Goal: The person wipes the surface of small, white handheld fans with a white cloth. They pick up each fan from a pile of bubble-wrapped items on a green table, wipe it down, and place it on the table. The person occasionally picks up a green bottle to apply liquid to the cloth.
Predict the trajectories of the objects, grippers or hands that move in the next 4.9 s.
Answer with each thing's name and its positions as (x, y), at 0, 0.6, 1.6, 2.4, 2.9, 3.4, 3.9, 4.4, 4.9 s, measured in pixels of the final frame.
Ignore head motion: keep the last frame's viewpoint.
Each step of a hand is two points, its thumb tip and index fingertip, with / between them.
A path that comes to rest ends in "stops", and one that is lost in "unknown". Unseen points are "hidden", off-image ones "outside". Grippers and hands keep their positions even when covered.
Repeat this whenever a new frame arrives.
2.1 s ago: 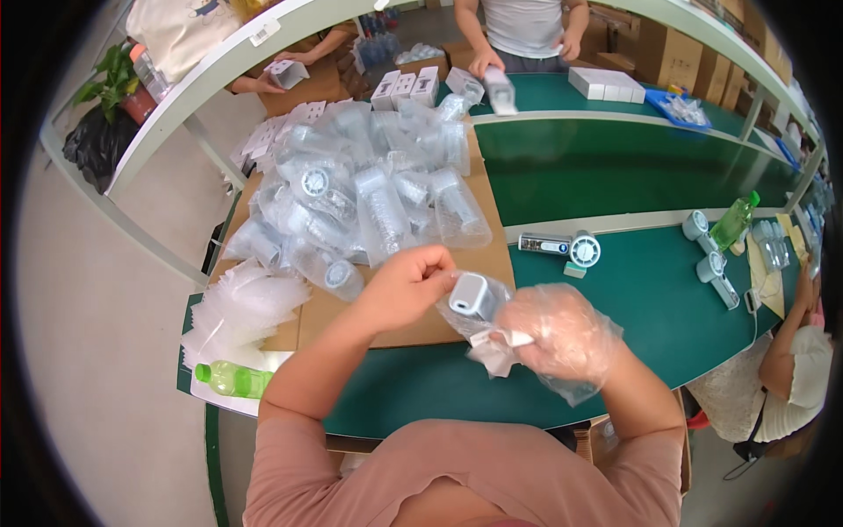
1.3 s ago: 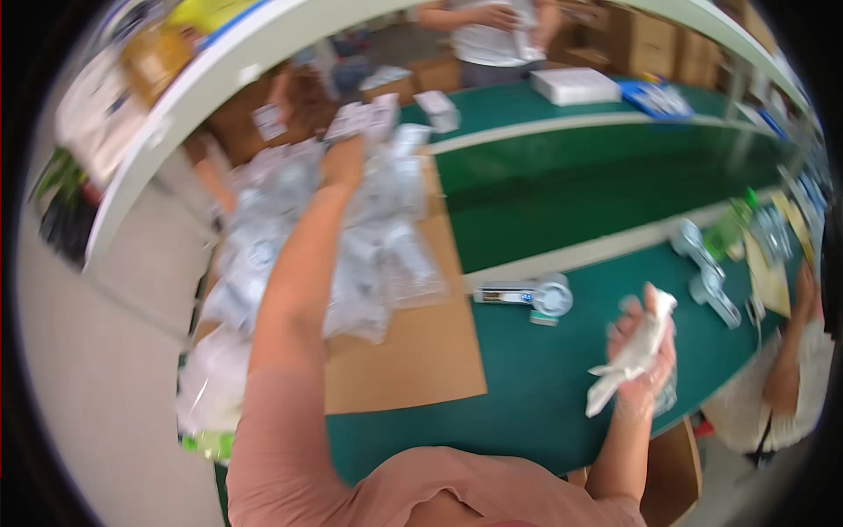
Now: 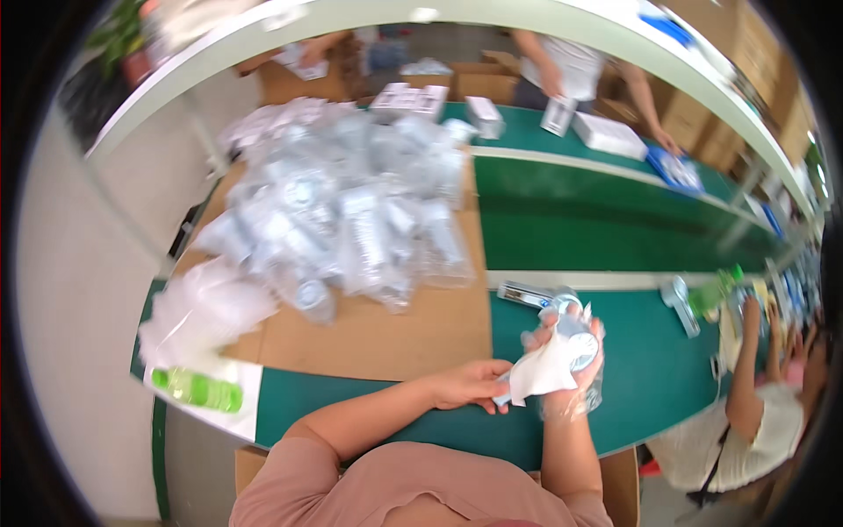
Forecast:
white cloth: (548, 364) (434, 311) (489, 295) (436, 317) (459, 314) (442, 351) (486, 356) (475, 355) (495, 364)
white handheld fan: (551, 362) (438, 323) (419, 350) (421, 347) (432, 304) (502, 309) (537, 305) (529, 303) (484, 336)
bubble wrap bag: hidden hidden hidden hidden hidden hidden hidden (308, 320) (358, 324)
left hand: (505, 392)/(519, 380) (421, 352)/(420, 333) (388, 369)/(404, 331) (421, 365)/(413, 340) (437, 350)/(419, 322) (440, 392)/(443, 376) (240, 340)/(235, 344) (364, 339)/(355, 344) (412, 346)/(408, 345)
right hand: (598, 322)/(576, 310) (511, 285)/(505, 273) (518, 268)/(504, 264) (439, 316)/(460, 295) (473, 314)/(465, 304) (446, 357)/(455, 336) (494, 359)/(492, 345) (491, 367)/(489, 360) (487, 364)/(496, 330)

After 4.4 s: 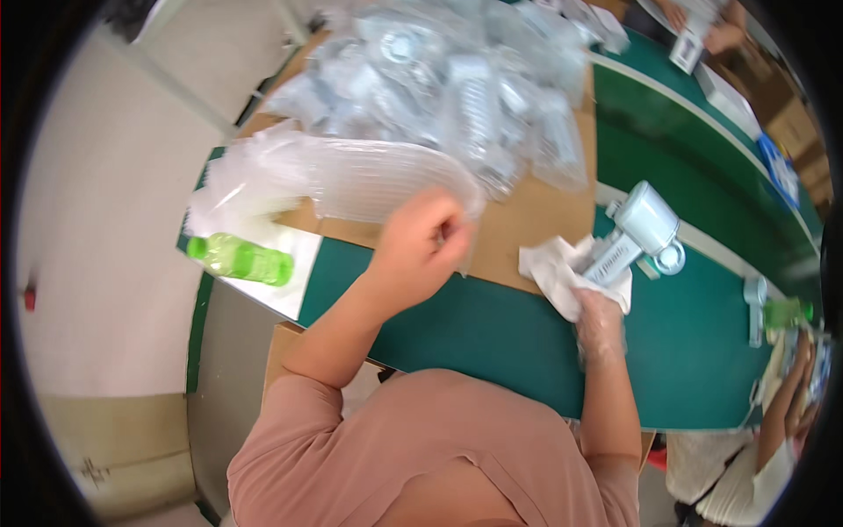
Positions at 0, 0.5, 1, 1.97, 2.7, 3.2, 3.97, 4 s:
white cloth: (564, 271) (585, 289) (548, 310) (539, 295) (567, 314) (603, 356) (729, 372) (730, 375)
white handheld fan: (631, 236) (580, 254) (532, 270) (549, 246) (565, 262) (574, 283) hidden hidden
bubble wrap bag: (393, 182) (447, 201) (446, 210) (566, 148) (551, 206) (573, 296) hidden hidden
left hand: (457, 218)/(444, 221) (501, 241)/(497, 238) (501, 239)/(501, 244) (533, 221)/(537, 208) (560, 233)/(560, 238) (567, 242)/(554, 247) (553, 46)/(555, 36) (553, 54)/(555, 45)
right hand: (577, 292)/(575, 283) (579, 286)/(597, 253) (550, 300)/(552, 287) (576, 268)/(550, 256) (579, 296)/(572, 281) (605, 341)/(603, 306) (743, 376)/(742, 339) (746, 379)/(744, 349)

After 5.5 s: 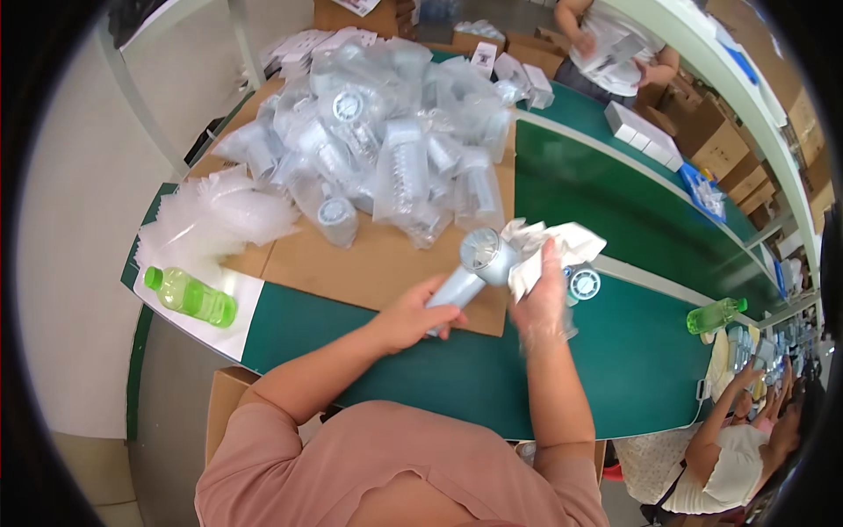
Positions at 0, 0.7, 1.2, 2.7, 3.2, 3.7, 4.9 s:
white cloth: (551, 250) (535, 250) (500, 268) (528, 303) (480, 286) (529, 349) (543, 265)
green plastic bottle: (192, 296) (192, 296) (192, 296) (192, 296) (192, 296) (192, 296) (487, 325)
white handheld fan: (469, 274) (445, 254) stops
left hand: (458, 312)/(461, 287) (526, 279)/(525, 255) (508, 241)/(513, 241) (372, 214)/(373, 221) (474, 330)/(472, 319) (300, 320)/(287, 295) (505, 298)/(513, 323)
right hand: (555, 240)/(531, 226) (559, 250)/(523, 236) (493, 290)/(498, 248) (560, 274)/(539, 265) (511, 293)/(485, 277) (538, 323)/(528, 314) (557, 267)/(539, 254)

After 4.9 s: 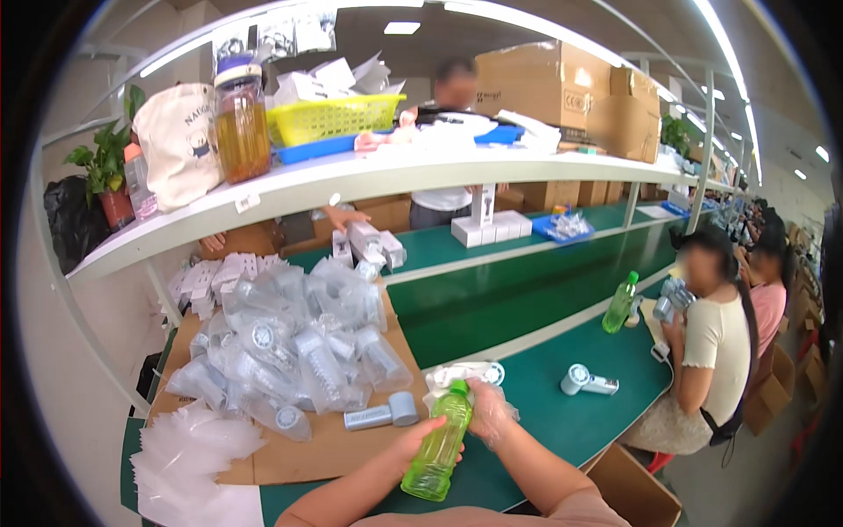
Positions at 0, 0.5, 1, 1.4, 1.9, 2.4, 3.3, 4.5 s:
white cloth: (454, 382) (474, 383) (476, 398) (487, 396) (510, 394) (485, 407) (416, 416) (432, 397)
green plastic bottle: (439, 443) (472, 444) (465, 458) (306, 447) (187, 491) (198, 494) stops
white handheld fan: (382, 414) (382, 414) (382, 414) (382, 414) (382, 414) (382, 414) (397, 445) (418, 426)
left hand: (438, 418)/(457, 432) (470, 416)/(492, 430) (469, 437)/(481, 442) (322, 455)/(294, 432) (193, 481)/(167, 483) (247, 477)/(231, 470) (408, 448)/(397, 432) (414, 448)/(402, 424)
right hand: (464, 377)/(448, 377) (482, 386)/(473, 389) (486, 393)/(473, 389) (496, 382)/(482, 375) (514, 370)/(503, 366) (501, 385)/(486, 383) (425, 438)/(413, 418) (440, 390)/(427, 387)

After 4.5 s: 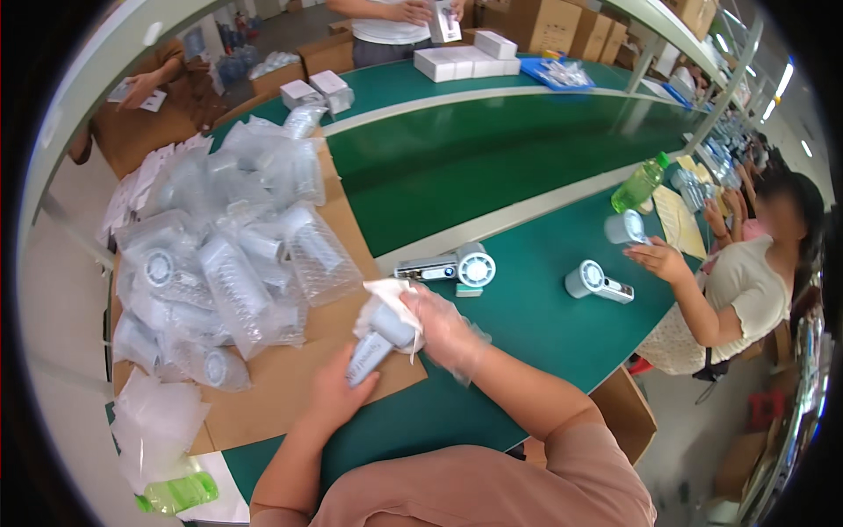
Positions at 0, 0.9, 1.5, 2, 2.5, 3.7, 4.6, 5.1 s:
white cloth: (393, 306) (372, 335) (409, 292) (372, 338) (368, 342) (372, 388) (394, 399) (395, 425)
white handheld fan: (378, 341) (409, 264) (469, 251) (412, 309) (384, 299) (329, 343) (343, 338) (346, 404)
bubble wrap bag: hidden hidden hidden hidden (257, 413) (241, 335) (304, 306) (347, 412)
left hand: (377, 377)/(357, 344) (396, 386)/(399, 358) (215, 418)/(206, 415) (187, 439)/(194, 448) (321, 394)/(303, 397) (342, 398)/(333, 396) (326, 356)/(323, 351) (307, 396)/(316, 402)
right hand: (403, 296)/(385, 288) (385, 337)/(386, 309) (420, 296)/(429, 261) (382, 343)/(383, 318) (377, 348)/(373, 316) (357, 372)/(352, 358) (373, 390)/(358, 350) (402, 419)/(389, 406)

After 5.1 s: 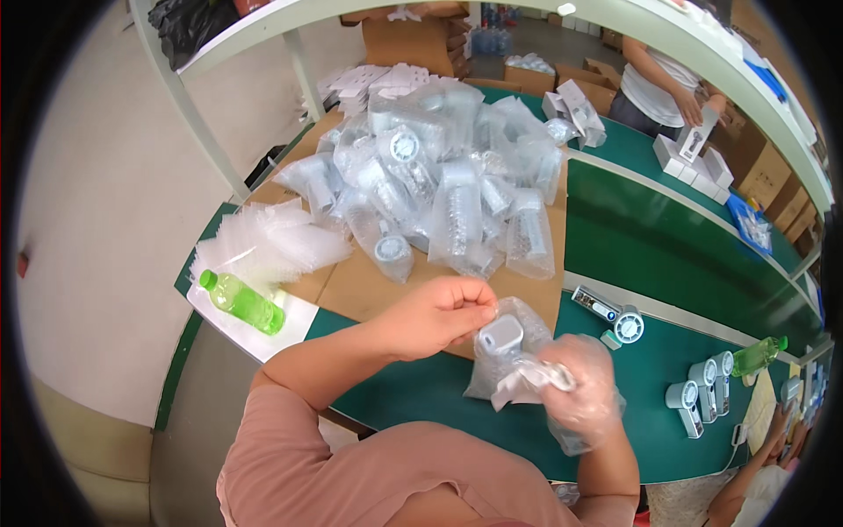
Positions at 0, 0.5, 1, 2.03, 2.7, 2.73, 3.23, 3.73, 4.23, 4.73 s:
white cloth: (529, 379) (632, 394) (720, 384) (614, 294) (515, 314) (518, 313) (542, 318) (516, 345) (511, 343) (533, 349)
white handheld fan: (685, 406) (685, 406) (685, 406) (517, 336) (489, 351) (488, 350) (562, 322) (572, 310) (559, 308) (556, 318)
bubble wrap bag: (507, 345) (442, 67) hidden hidden hidden hidden hidden hidden hidden hidden
bubble wrap bag: hidden hidden hidden hidden hidden hidden hidden hidden (305, 241) (394, 278)
left hand: (491, 312)/(491, 322) (443, 52)/(440, 51) (445, 196)/(444, 195) (499, 365)/(487, 353) (489, 366)/(485, 343) (488, 365)/(485, 342) (529, 364)/(527, 333) (473, 374)/(474, 361) (307, 255)/(311, 262) (431, 313)/(414, 315)
right hand: (536, 380)/(540, 362) (661, 386)/(649, 368) (695, 407)/(719, 385) (572, 340)/(593, 307) (518, 318)/(523, 301) (517, 317)/(523, 300) (554, 320)/(552, 304) (504, 345)/(519, 328) (505, 342)/(518, 320) (525, 352)/(536, 326)

